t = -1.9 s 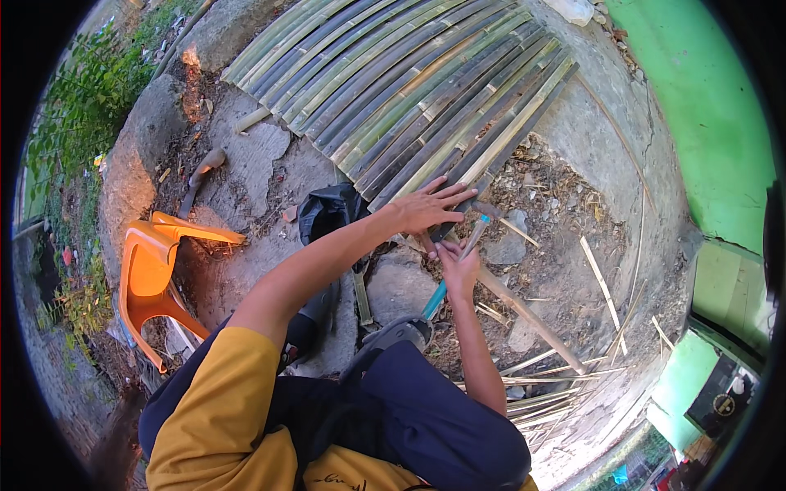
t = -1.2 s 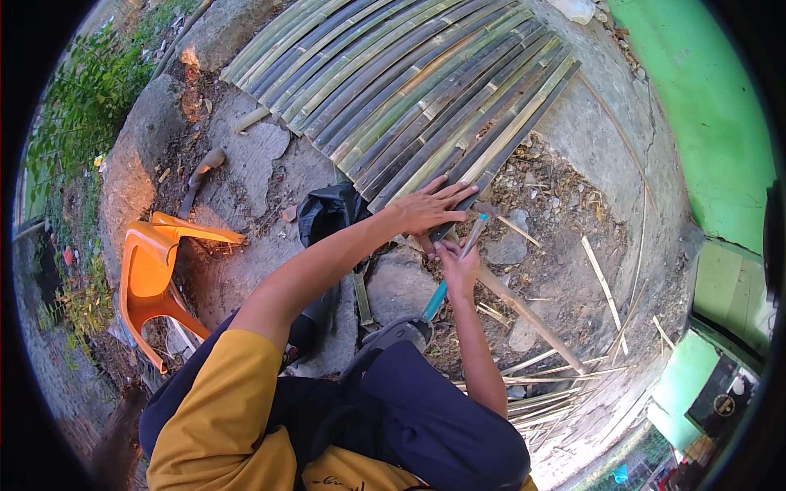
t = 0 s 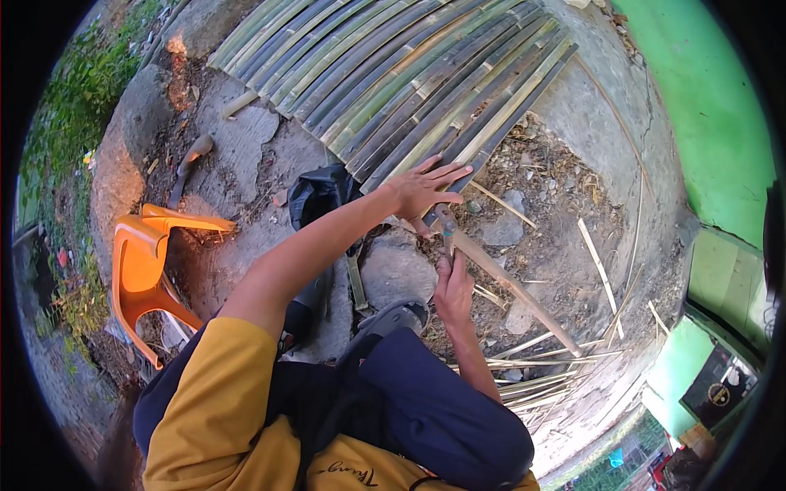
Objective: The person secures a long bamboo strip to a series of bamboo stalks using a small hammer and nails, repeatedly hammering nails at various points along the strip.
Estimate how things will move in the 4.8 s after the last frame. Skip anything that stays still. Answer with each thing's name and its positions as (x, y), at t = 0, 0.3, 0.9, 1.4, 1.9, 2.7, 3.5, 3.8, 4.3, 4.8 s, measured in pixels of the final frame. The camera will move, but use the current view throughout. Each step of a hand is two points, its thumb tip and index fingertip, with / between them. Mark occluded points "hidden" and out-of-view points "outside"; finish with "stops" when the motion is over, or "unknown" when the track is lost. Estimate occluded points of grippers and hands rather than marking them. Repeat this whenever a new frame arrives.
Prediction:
small hammer with teal handle: (450, 252) (452, 247) (452, 246) (457, 250) (455, 243) (464, 250) (450, 245) (452, 245) (470, 244) (454, 241)

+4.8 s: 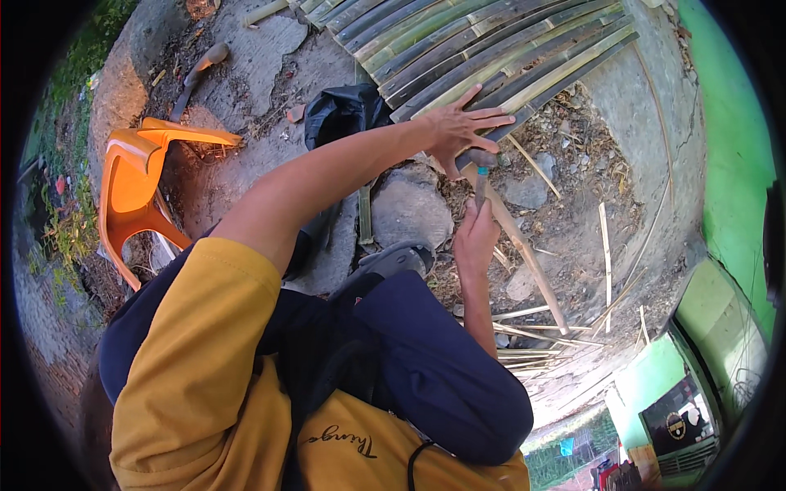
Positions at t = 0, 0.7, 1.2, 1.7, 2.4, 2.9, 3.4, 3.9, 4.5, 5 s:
small hammer with teal handle: (480, 190) (497, 200) (484, 194) (486, 198) (481, 191) (487, 197) (476, 171) (467, 174) (477, 176) (466, 177)
left hand: (451, 174)/(495, 149) (451, 170)/(495, 146) (452, 170)/(496, 147) (454, 171)/(497, 147) (449, 169)/(495, 146) (448, 175)/(501, 141) (446, 164)/(494, 122) (448, 167)/(490, 122) stops
right hand: (473, 199)/(476, 202) (484, 201)/(486, 198) (473, 196)/(478, 196) (474, 201)/(477, 201) (470, 198)/(474, 197) (479, 203)/(481, 203) (470, 186)/(478, 181) (462, 185)/(468, 188) (467, 185)/(470, 186) (461, 183)/(462, 185)

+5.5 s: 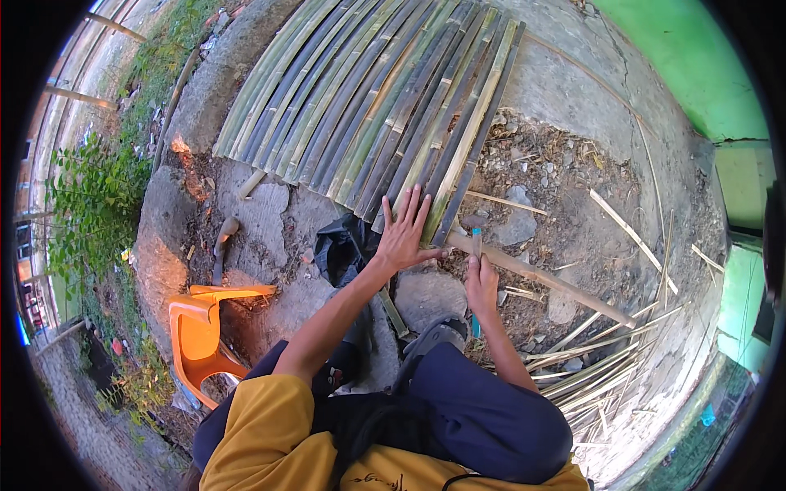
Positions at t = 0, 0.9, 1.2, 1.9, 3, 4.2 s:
small hammer with teal handle: (476, 253) (465, 247) (475, 240) (502, 263) (500, 270) (490, 255)
right hand: (473, 255)/(473, 263) (461, 252)/(466, 255) (464, 247)/(469, 249) (493, 261)/(487, 267) (476, 271)/(479, 270) (473, 265)/(473, 265)

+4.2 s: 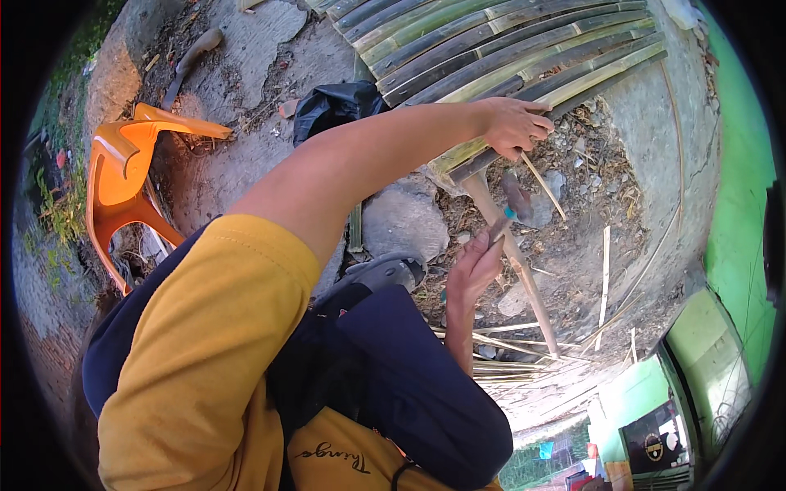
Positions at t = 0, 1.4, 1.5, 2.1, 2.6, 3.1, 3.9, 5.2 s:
small hammer with teal handle: (499, 227) (473, 263) (473, 262) (471, 241) (497, 213) (485, 210) (521, 212) (502, 214)
left hand: (516, 155)/(517, 144) (458, 161)/(463, 155) (458, 161)/(463, 156) (454, 175)/(500, 146) (453, 150)/(498, 125) (526, 151)/(547, 143) (525, 149)/(538, 141) (522, 150)/(532, 140)
right hand: (477, 226)/(474, 223) (471, 260)/(458, 263) (471, 260)/(458, 263) (471, 244)/(464, 235) (496, 212)/(486, 199) (494, 214)/(486, 203) (495, 215)/(487, 212) (497, 216)/(487, 218)

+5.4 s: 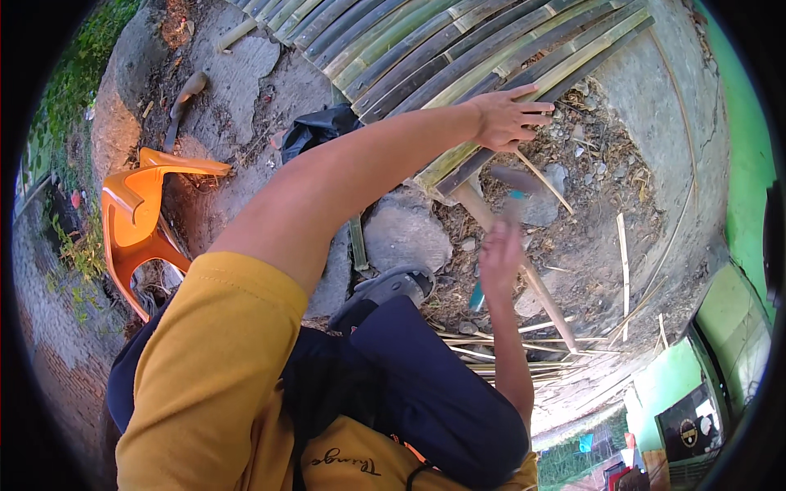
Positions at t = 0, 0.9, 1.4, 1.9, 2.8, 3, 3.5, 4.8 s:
small hammer with teal handle: (508, 218) (499, 216) (482, 220) (467, 218) (504, 236) (461, 217) (471, 218) (453, 217)
right hand: (495, 218)/(486, 222) (492, 222)/(488, 223) (471, 232)/(475, 228) (471, 234)/(480, 231) (479, 231)/(485, 225) (454, 227)/(467, 223) (462, 230)/(474, 226) (444, 234)/(459, 226)

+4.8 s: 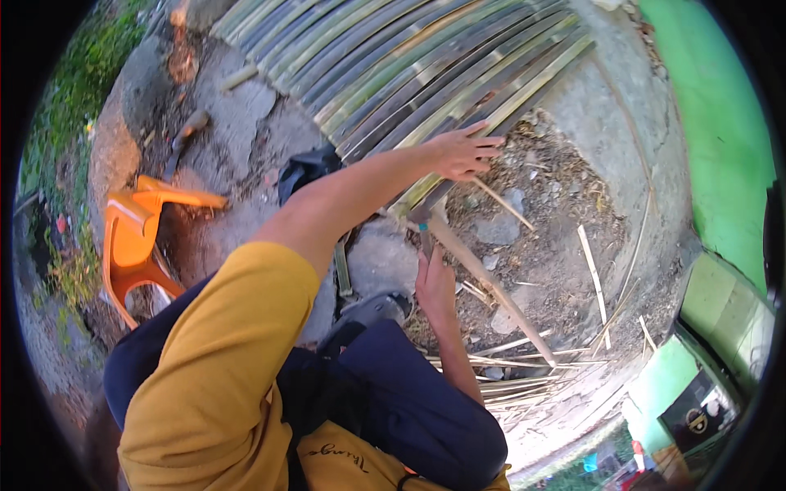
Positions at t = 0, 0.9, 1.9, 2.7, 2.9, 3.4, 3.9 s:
small hammer with teal handle: (426, 242) (421, 338) (416, 340) (485, 266) (484, 265) (481, 262) (437, 256)
bamboo slat panel with crossbars: (405, 55) (405, 55) (405, 55) (405, 55) (405, 55) (397, 13) (388, 16)
left hand: (476, 175)/(483, 165) (442, 192)/(440, 175) (440, 188)/(438, 179) (289, 91)/(291, 98) (310, 93)/(312, 100) (287, 72)/(283, 71) (273, 72)/(272, 73)
right hand: (419, 257)/(432, 250) (420, 333)/(428, 333) (412, 338)/(415, 342) (475, 260)/(493, 259) (472, 263)/(486, 266) (459, 255)/(472, 258) (427, 259)/(438, 261)

